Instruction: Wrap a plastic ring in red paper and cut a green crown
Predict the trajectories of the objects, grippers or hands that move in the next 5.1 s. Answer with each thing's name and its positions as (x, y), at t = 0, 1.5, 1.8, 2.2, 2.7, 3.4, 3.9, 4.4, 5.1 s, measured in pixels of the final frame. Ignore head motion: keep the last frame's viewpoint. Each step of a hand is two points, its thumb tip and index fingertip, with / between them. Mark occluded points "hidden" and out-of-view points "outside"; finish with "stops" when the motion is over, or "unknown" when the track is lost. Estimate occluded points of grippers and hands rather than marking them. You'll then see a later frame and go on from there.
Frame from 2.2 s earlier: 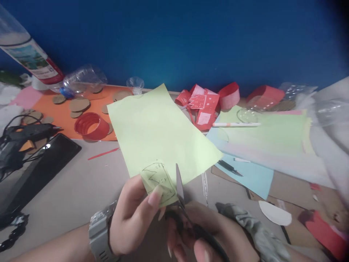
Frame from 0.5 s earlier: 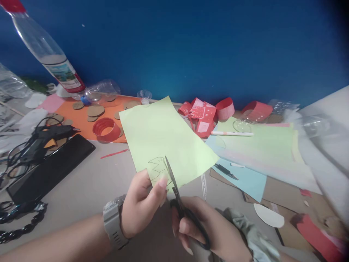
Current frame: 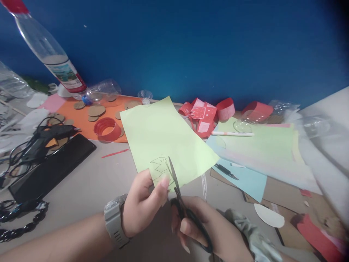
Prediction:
black-handled scissors: (178, 194) (177, 194) (177, 195) (178, 195) (177, 195) (176, 196) (176, 197) stops
small green paper with crown drawing: (161, 172) (160, 173) (161, 174) (162, 173) (162, 173) (161, 175) (159, 177) (154, 182) (158, 184)
left hand: (167, 175)/(163, 193) (166, 177)/(160, 196) (167, 178)/(162, 198) (167, 179)/(163, 199) (167, 180)/(160, 201) (163, 175)/(160, 203) (162, 176)/(157, 205) (151, 168)/(153, 190) (156, 171)/(156, 193)
right hand: (180, 222)/(178, 226) (177, 218)/(175, 227) (176, 219)/(178, 230) (176, 222)/(178, 229) (176, 221)/(177, 231) (172, 225)/(177, 232) (169, 226)/(176, 233) (164, 229)/(175, 236) (171, 228)/(176, 233)

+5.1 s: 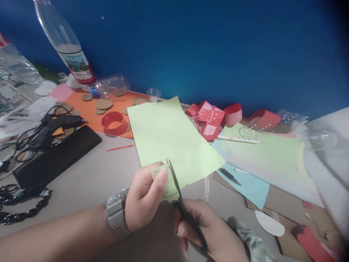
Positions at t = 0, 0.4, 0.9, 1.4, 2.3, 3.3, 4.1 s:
black-handled scissors: (181, 198) (180, 198) (181, 198) (181, 198) (196, 185) (235, 175) (220, 172)
small green paper with crown drawing: (165, 181) (165, 182) (166, 182) (166, 182) (170, 182) (189, 177) (179, 176)
left hand: (165, 168)/(162, 190) (165, 168)/(161, 190) (166, 169)/(159, 191) (166, 170)/(159, 192) (169, 169)/(166, 191) (186, 178)/(182, 189) (189, 177)/(180, 184)
right hand: (180, 225)/(179, 231) (180, 225)/(179, 231) (178, 228)/(179, 232) (177, 225)/(179, 231) (191, 210)/(182, 218) (201, 174)/(202, 184) (205, 188)/(189, 172)

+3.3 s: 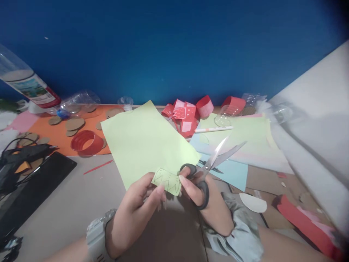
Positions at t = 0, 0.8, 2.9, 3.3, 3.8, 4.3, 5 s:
black-handled scissors: (207, 168) (193, 169) (169, 191) (168, 185) (167, 185) (167, 185) (167, 192)
small green paper with crown drawing: (166, 181) (155, 184) (143, 178) (146, 178) (144, 176) (143, 177) (139, 184)
left hand: (162, 184)/(162, 196) (164, 182)/(159, 191) (150, 177)/(153, 188) (154, 177)/(154, 189) (153, 175)/(153, 185) (152, 178)/(159, 196) (152, 183)/(155, 204)
right hand: (177, 175)/(180, 185) (178, 190)/(167, 176) (165, 214)/(169, 209) (164, 203)/(166, 205) (162, 206)/(173, 207) (164, 207)/(172, 209) (168, 217)/(166, 215)

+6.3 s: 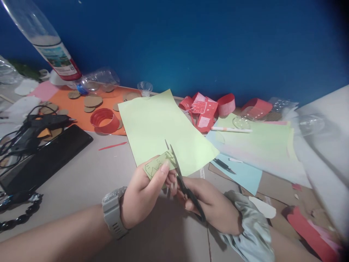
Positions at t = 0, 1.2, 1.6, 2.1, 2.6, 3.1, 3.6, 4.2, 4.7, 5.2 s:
left hand: (170, 161)/(174, 181) (171, 161)/(173, 181) (171, 161)/(173, 181) (171, 161)/(173, 181) (169, 162)/(171, 182) (163, 157)/(173, 184) stops
right hand: (181, 201)/(178, 200) (178, 198)/(178, 201) (177, 199)/(179, 201) (178, 198)/(178, 202) (175, 197)/(182, 201) (175, 197)/(182, 202) (175, 197)/(183, 202) (175, 197)/(184, 203) (177, 198)/(185, 203) (178, 196)/(186, 204)

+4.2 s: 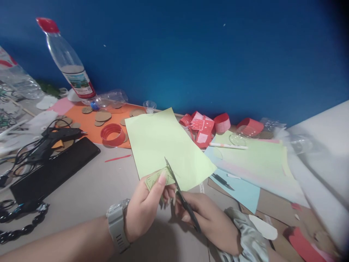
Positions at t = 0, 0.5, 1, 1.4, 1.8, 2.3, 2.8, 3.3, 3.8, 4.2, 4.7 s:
right hand: (176, 211)/(185, 218) (178, 212)/(186, 218) (180, 210)/(186, 219) (182, 211)/(186, 220) (183, 213)/(186, 220) (183, 213)/(185, 220) (183, 213)/(185, 220) (183, 213)/(184, 220) (183, 212)/(185, 220) stops

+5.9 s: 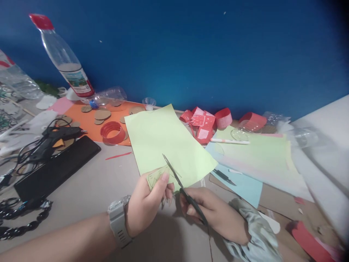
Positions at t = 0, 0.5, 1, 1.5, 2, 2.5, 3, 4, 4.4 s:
black-handled scissors: (181, 186) (182, 186) (183, 186) (186, 184) (198, 168) (200, 190) (208, 170) (208, 189) (209, 197)
small green paper with crown drawing: (160, 176) (158, 177) (159, 177) (159, 177) (164, 174) (173, 184) (162, 170) (165, 183) (162, 176)
left hand: (168, 170)/(169, 194) (167, 170)/(166, 197) (168, 170)/(164, 198) (167, 171)/(166, 198) (169, 169)/(175, 182) (175, 183)/(189, 169) (166, 168)/(169, 151) (171, 180)/(185, 169) (166, 171)/(183, 163)
right hand: (182, 208)/(189, 216) (185, 208)/(192, 215) (190, 210)/(194, 216) (192, 202)/(194, 211) (215, 176)/(195, 209) (232, 188)/(218, 256) (233, 171)/(197, 215) unknown

